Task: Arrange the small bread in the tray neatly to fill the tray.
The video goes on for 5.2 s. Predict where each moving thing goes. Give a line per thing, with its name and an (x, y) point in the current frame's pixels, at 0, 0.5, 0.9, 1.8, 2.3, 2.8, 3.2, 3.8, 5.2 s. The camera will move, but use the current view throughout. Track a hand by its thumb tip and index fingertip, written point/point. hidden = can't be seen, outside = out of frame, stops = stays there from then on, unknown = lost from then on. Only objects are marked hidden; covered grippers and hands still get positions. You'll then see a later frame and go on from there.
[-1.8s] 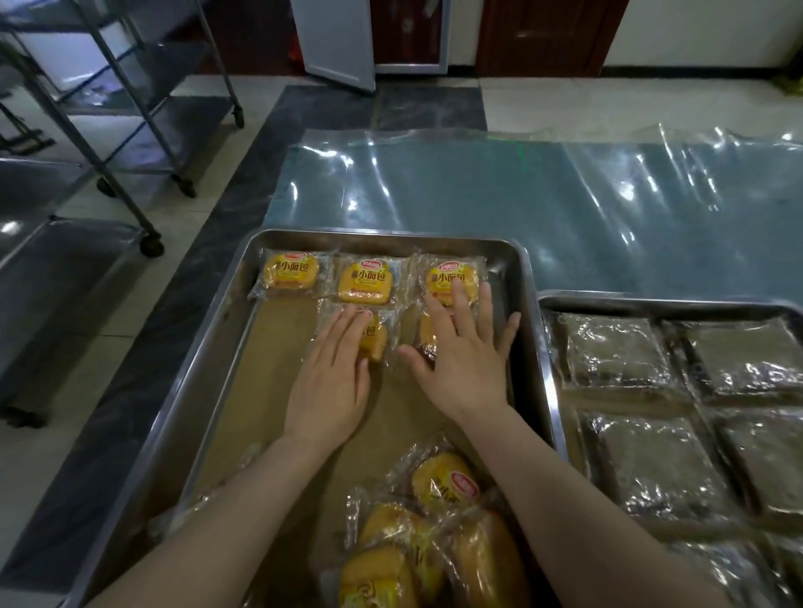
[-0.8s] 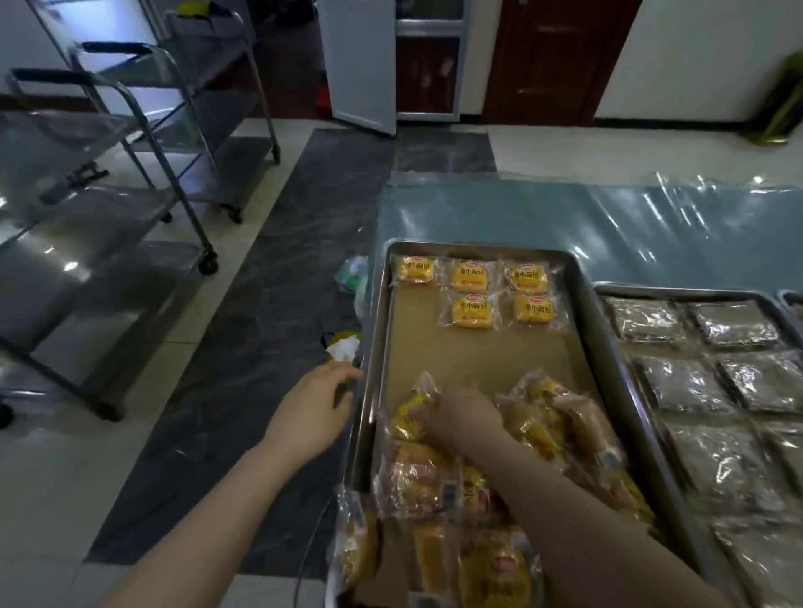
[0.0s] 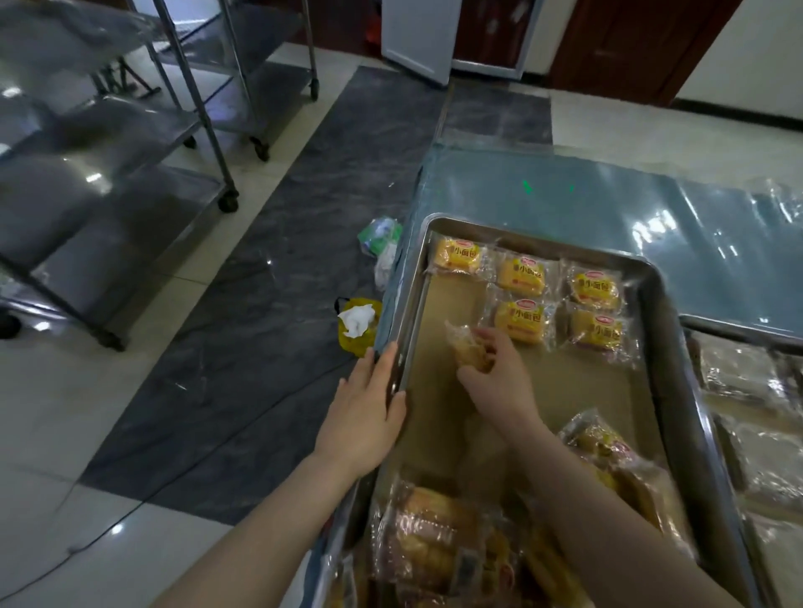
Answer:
yellow wrapped bread: (468, 350) (448, 303) (450, 297) stops
yellow wrapped bread: (428, 537) (428, 537) (428, 537) (425, 532) (505, 388) (447, 404) (443, 355) stops
yellow wrapped bread: (339, 600) (339, 600) (339, 600) (339, 600) (339, 600) (339, 600) (339, 600) (339, 600) (424, 440)
yellow wrapped bread: hidden hidden hidden (588, 484) (588, 484) (588, 484) (588, 484) (588, 484) (566, 390)
left hand: (404, 385)/(392, 335) (405, 388)/(390, 334) (408, 391)/(392, 335) (400, 393)/(394, 332) (399, 392)/(390, 331) (390, 394)/(381, 336) (389, 392)/(380, 335) (408, 405)/(397, 348) (414, 430)/(433, 418)
right hand: (459, 370)/(477, 325) (457, 329)/(437, 285) (438, 321)/(450, 275) (435, 546)/(434, 507) (513, 416)/(504, 371) (470, 422)/(444, 373) (468, 373)/(459, 336) (680, 490)/(681, 478) (587, 377)/(589, 375)

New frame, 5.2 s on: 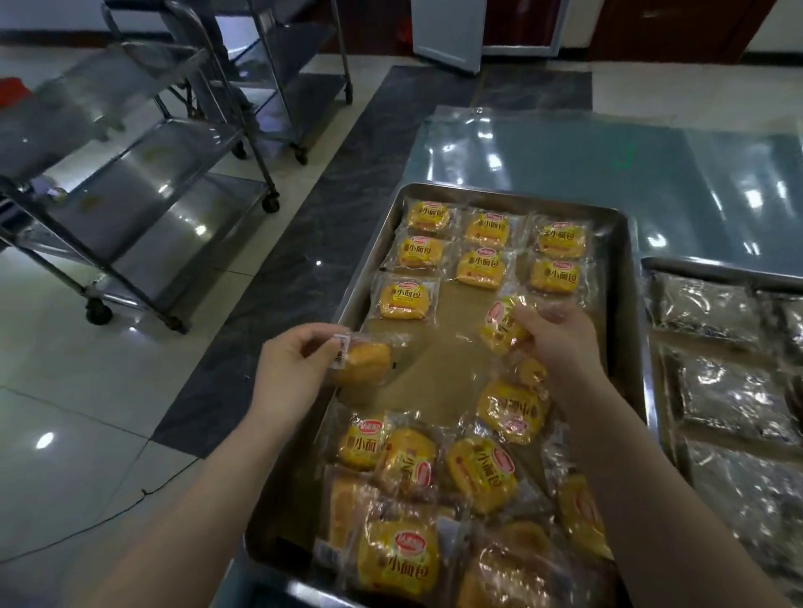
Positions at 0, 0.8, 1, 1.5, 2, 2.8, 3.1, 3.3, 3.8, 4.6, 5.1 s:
yellow wrapped bread: (363, 360) (397, 350) (396, 351) (395, 343) (386, 359) hidden hidden hidden (385, 345) stops
yellow wrapped bread: (504, 323) (459, 348) (475, 334) (482, 326) (465, 306) (471, 302) stops
yellow wrapped bread: (511, 410) (511, 410) (511, 410) (511, 410) (511, 410) (511, 410) (511, 410) (502, 409) (555, 319) (551, 322) (550, 313)
left hand: (336, 339)/(350, 328) (370, 378)/(384, 378) (370, 378)/(384, 381) (392, 383)/(417, 349) (410, 378)/(408, 337) (439, 345)/(423, 305) (432, 345)/(420, 304) (433, 351)/(423, 310) (438, 357)/(434, 315) (438, 344)/(429, 308) (443, 330)/(438, 298)
right hand: (513, 306)/(524, 307) (452, 356)/(454, 309) (464, 338)/(485, 299) (468, 337)/(484, 300) (453, 323)/(451, 277) (454, 341)/(468, 291) (494, 360)/(491, 337) (496, 417)/(499, 373) (534, 336)/(591, 268) (559, 332)/(605, 283) (515, 351)/(520, 300)

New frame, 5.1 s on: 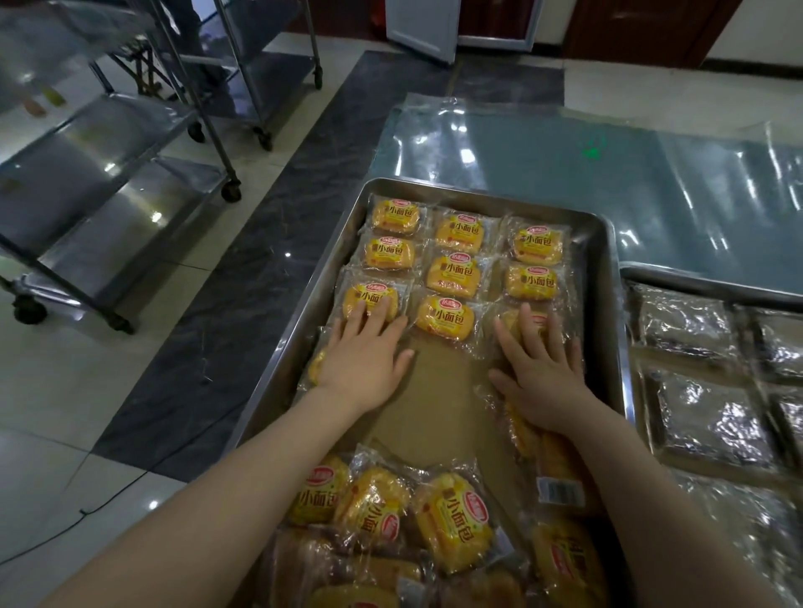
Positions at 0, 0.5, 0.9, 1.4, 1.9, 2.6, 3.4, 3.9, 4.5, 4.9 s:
yellow wrapped bread: (521, 425) (521, 425) (521, 425) (532, 424) (473, 412) (440, 407) (442, 375) stops
yellow wrapped bread: (561, 468) (557, 526) (553, 577) (615, 542) (583, 513) (518, 434) (534, 402) stops
yellow wrapped bread: (454, 518) (454, 518) (454, 518) (454, 518) (454, 518) (454, 518) (454, 518) (454, 518) (532, 490) (513, 482)
left hand: (410, 347)/(405, 309) (374, 424)/(392, 411) (397, 512)/(410, 465) (486, 454)/(545, 429) (489, 466)/(496, 404) (446, 461)/(467, 395) (459, 435)/(471, 370) (364, 477)/(382, 425) (333, 505)/(327, 437) (339, 507)/(329, 437)
right hand: (489, 368)/(495, 314) (532, 469)/(533, 434) (501, 574)/(515, 497) (614, 543)/(615, 498) (558, 518)/(601, 477) (531, 457)/(511, 393) (501, 432)/(509, 371) (485, 492)/(482, 473) (567, 494)/(569, 480) (475, 492)/(529, 432)

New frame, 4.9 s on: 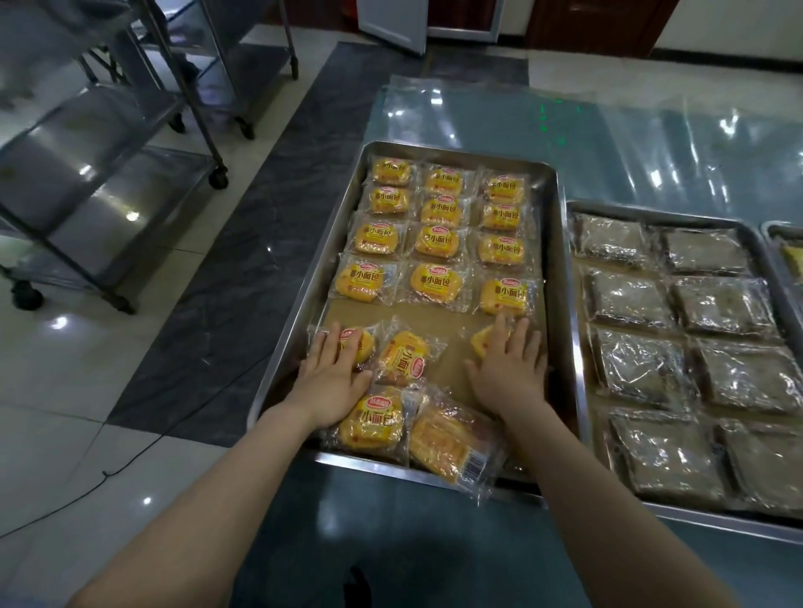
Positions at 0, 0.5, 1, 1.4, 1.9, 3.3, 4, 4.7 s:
yellow wrapped bread: (351, 345) (351, 344) (351, 344) (352, 344) (349, 345) (363, 317) (354, 313) (354, 313)
yellow wrapped bread: (404, 357) (404, 357) (402, 351) (444, 307) (417, 326) (422, 330) (426, 322) (426, 322)
yellow wrapped bread: (492, 342) (500, 344) (508, 344) stops
yellow wrapped bread: (373, 421) (373, 421) (373, 421) (373, 421) (373, 421) (373, 421) (373, 421) (351, 388)
left hand: (369, 369)/(357, 325) (368, 366)/(358, 324) (369, 368)/(357, 325) (368, 368)/(355, 323) (369, 369)/(353, 323) (389, 315)/(379, 269) (355, 360)/(364, 336) (358, 395)/(335, 363)
right hand: (465, 354)/(502, 313) (503, 362)/(489, 312) (412, 339)/(425, 347) (466, 289)/(463, 279) (416, 329)/(423, 299) (424, 315)/(443, 280) (461, 346)/(452, 348) (451, 446)/(456, 400)

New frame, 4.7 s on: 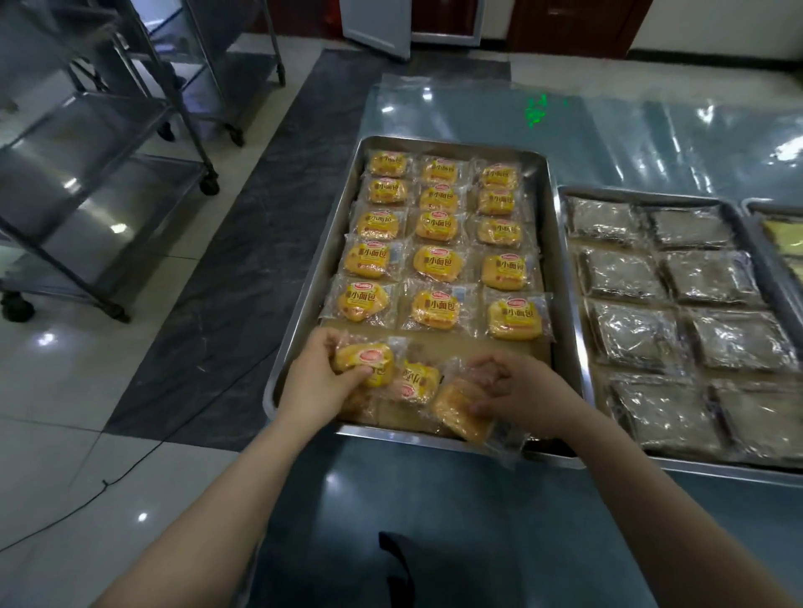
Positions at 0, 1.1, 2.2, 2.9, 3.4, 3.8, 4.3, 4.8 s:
yellow wrapped bread: (365, 362) (356, 326) hidden (356, 327) stops
yellow wrapped bread: (467, 409) (470, 311) (429, 333) stops
yellow wrapped bread: (356, 405) (356, 405) (356, 405) (354, 385) (339, 357) (320, 351) (316, 347) (343, 367)
yellow wrapped bread: (415, 382) (415, 382) (415, 382) (409, 381) (412, 384) (432, 341) (458, 337) (458, 340)
left hand: (372, 370)/(348, 339) (341, 301)/(333, 287) (392, 308)/(388, 266) (377, 407)/(365, 359) (341, 376)/(338, 351) (298, 345)/(305, 342) (289, 338)/(288, 345) (346, 352)/(348, 416)
right hand: (464, 412)/(466, 370) (485, 325)/(481, 334) (417, 313)/(431, 273) (408, 403)/(405, 362) (420, 395)/(406, 364) (444, 335)/(438, 328) (466, 331)/(465, 328) (472, 325)/(464, 328)

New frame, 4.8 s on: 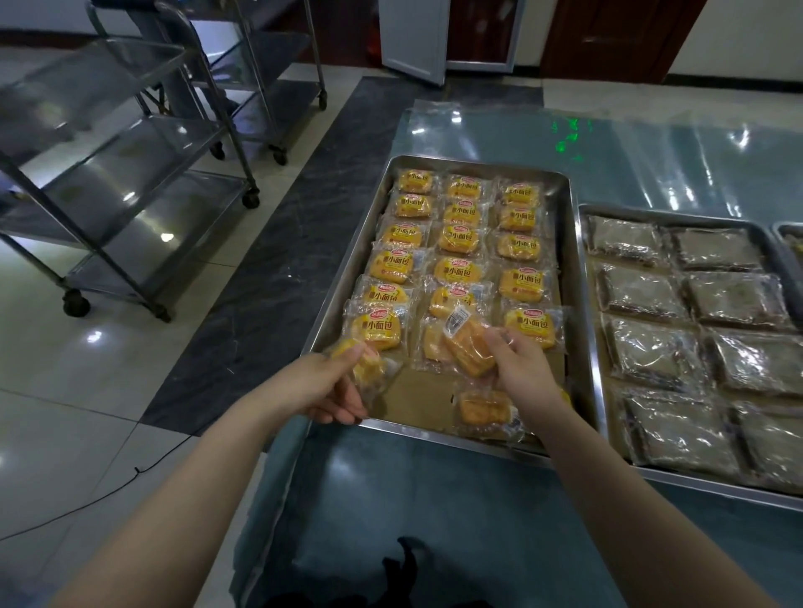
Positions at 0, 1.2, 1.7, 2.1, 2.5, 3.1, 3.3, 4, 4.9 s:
yellow wrapped bread: (469, 343) (418, 353) (411, 373) (435, 379) (451, 397) stops
yellow wrapped bread: (484, 410) (484, 410) (483, 408) (518, 369) (523, 369) (492, 385) (482, 387) (430, 379) (429, 370)
yellow wrapped bread: (552, 406) (552, 406) (552, 406) (552, 406) (552, 406) (543, 407) (540, 407) (530, 408) (525, 365)
left hand: (363, 346)/(362, 405) (432, 354)/(418, 342) (400, 366)/(402, 348) (411, 362)/(412, 349) (439, 386)/(426, 340) (468, 368)/(471, 359) (446, 369)/(447, 370) (399, 367)/(397, 367) (398, 358)/(396, 358)
right hand: (483, 330)/(476, 333) (471, 357)/(438, 359) (487, 428)/(478, 390) (542, 362)/(530, 361) (553, 362)/(545, 352) (500, 358)/(498, 344) (510, 366)/(508, 369) (510, 429)/(519, 368) (519, 354)/(538, 308)

